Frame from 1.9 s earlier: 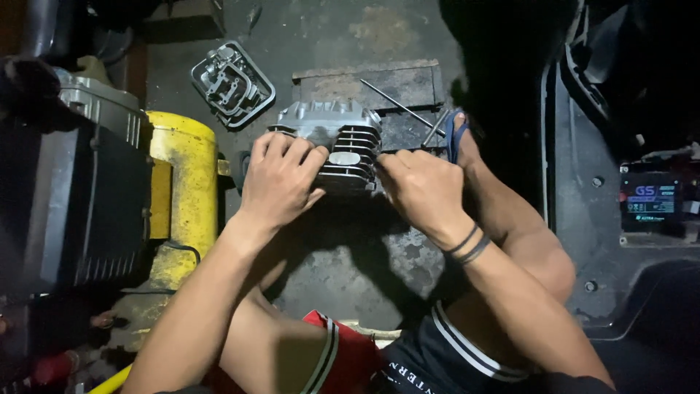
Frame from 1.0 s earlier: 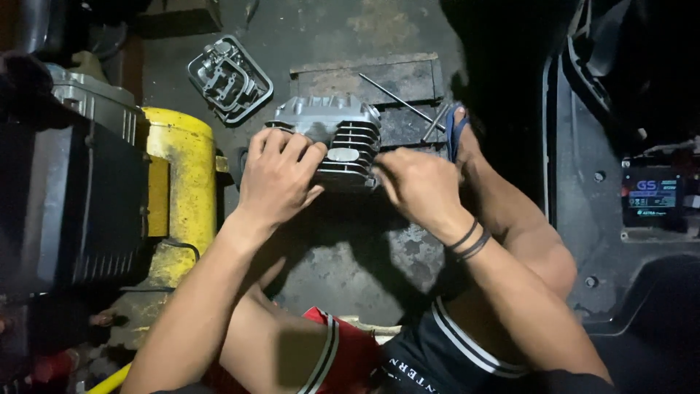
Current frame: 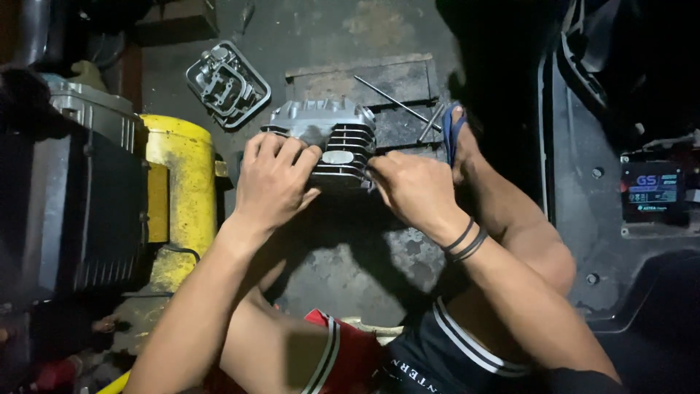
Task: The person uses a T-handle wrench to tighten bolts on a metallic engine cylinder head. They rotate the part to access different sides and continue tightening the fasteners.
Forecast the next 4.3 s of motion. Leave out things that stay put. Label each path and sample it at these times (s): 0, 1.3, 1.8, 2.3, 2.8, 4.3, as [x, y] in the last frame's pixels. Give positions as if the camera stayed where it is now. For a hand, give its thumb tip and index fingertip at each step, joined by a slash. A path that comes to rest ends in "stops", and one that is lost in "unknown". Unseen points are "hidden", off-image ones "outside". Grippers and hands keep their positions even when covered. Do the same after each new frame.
finned metal cylinder head: [320, 142] [321, 143] [324, 142] [323, 142] [325, 144] [323, 117]
small metal hand tool: hidden [379, 155] [383, 152] [378, 154] [386, 153] [449, 155]
left hand: [320, 187]/[313, 148] [317, 190]/[314, 148] [321, 186]/[318, 147] [316, 189]/[318, 148] [320, 188]/[319, 149] [315, 123]/[303, 67]
right hand: [375, 177]/[375, 172] [380, 172]/[381, 163] [384, 172]/[389, 171] [388, 167]/[390, 166] [394, 165]/[398, 162] [447, 158]/[445, 151]

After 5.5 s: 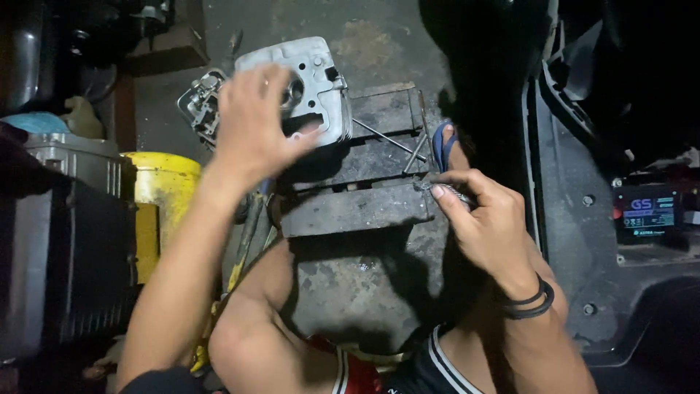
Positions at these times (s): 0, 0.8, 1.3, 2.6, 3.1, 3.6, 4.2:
finned metal cylinder head: [295, 93] [293, 91] [292, 115] [338, 246] [334, 252] [317, 255] [305, 255]
small metal hand tool: [442, 189] [439, 192] [447, 192] [418, 198] [416, 202] [391, 210] [374, 224]
left hand: [320, 129]/[290, 72] [320, 141]/[294, 92] [301, 130]/[277, 84] [346, 235]/[354, 190] [350, 242]/[346, 213] [314, 245]/[312, 209] [301, 249]/[297, 213]
right hand: [440, 192]/[443, 179] [431, 194]/[430, 183] [438, 194]/[441, 182] [418, 205]/[418, 193] [420, 207]/[416, 194] [396, 216]/[393, 203] [375, 228]/[373, 221]

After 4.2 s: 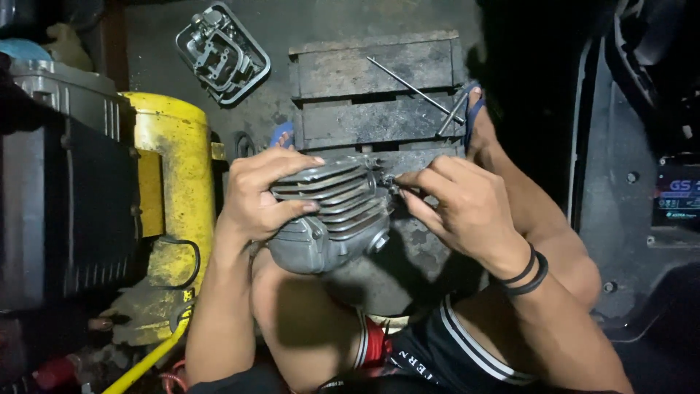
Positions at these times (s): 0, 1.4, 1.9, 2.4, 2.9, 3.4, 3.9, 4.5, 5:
small metal hand tool: [402, 185] [377, 173] [376, 177] hidden hidden hidden hidden hidden [376, 177]
right hand: [403, 189]/[401, 182] [377, 177]/[376, 165] [389, 172]/[398, 186] [381, 168]/[390, 175] [386, 180]/[391, 191] [381, 169]/[388, 174] [378, 166]/[390, 175] [386, 176]/[394, 178] [385, 182]/[395, 183]

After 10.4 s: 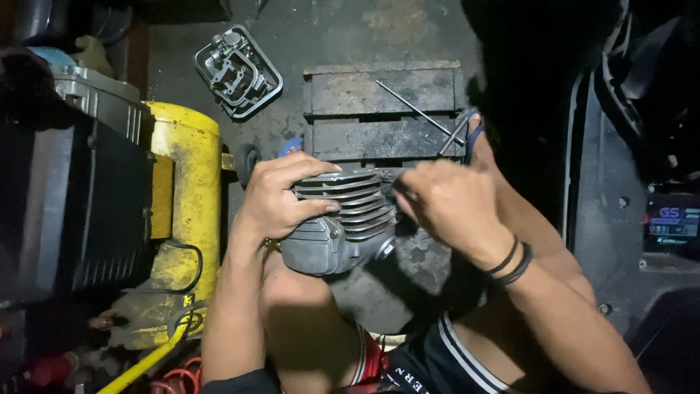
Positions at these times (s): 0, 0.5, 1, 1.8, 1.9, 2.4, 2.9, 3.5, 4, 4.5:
small metal hand tool: [399, 187] [404, 184] [408, 175] [391, 183] [411, 177] [398, 181] [391, 184] [392, 184] [397, 182] [400, 175]
right hand: [398, 191]/[414, 195] [407, 186]/[422, 188] [414, 180]/[427, 181] [396, 196]/[410, 196] [421, 172]/[425, 176] [402, 197]/[417, 190] [391, 194]/[408, 197] [394, 187]/[406, 191] [413, 172]/[410, 180] [411, 167]/[418, 173]

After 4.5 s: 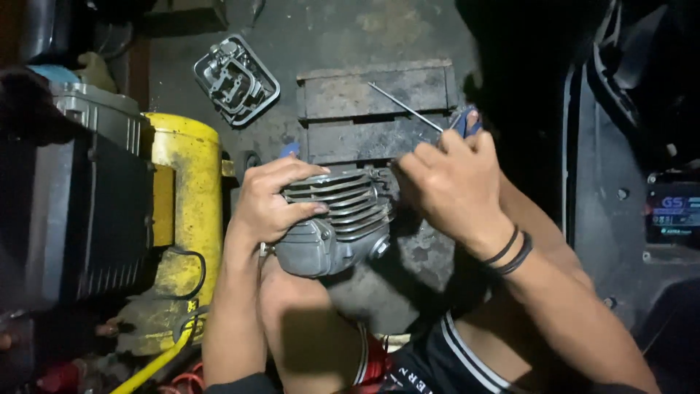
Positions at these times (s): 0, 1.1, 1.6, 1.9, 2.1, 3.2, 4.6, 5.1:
small metal hand tool: [393, 173] [373, 178] [373, 179] [386, 177] [386, 174] [360, 175] [365, 185] hidden
left hand: [330, 208]/[324, 176] [314, 206]/[310, 171] [319, 207]/[315, 174] [310, 206]/[307, 173] [306, 207]/[304, 171] [304, 207]/[304, 171] [310, 214]/[308, 178] [312, 211]/[309, 173]
right hand: [404, 164]/[411, 170] [376, 174]/[384, 177] [377, 179]/[390, 178] [392, 179]/[393, 170] [390, 179]/[395, 170] [362, 172]/[372, 174] [374, 182]/[388, 190] [378, 182]/[394, 194]

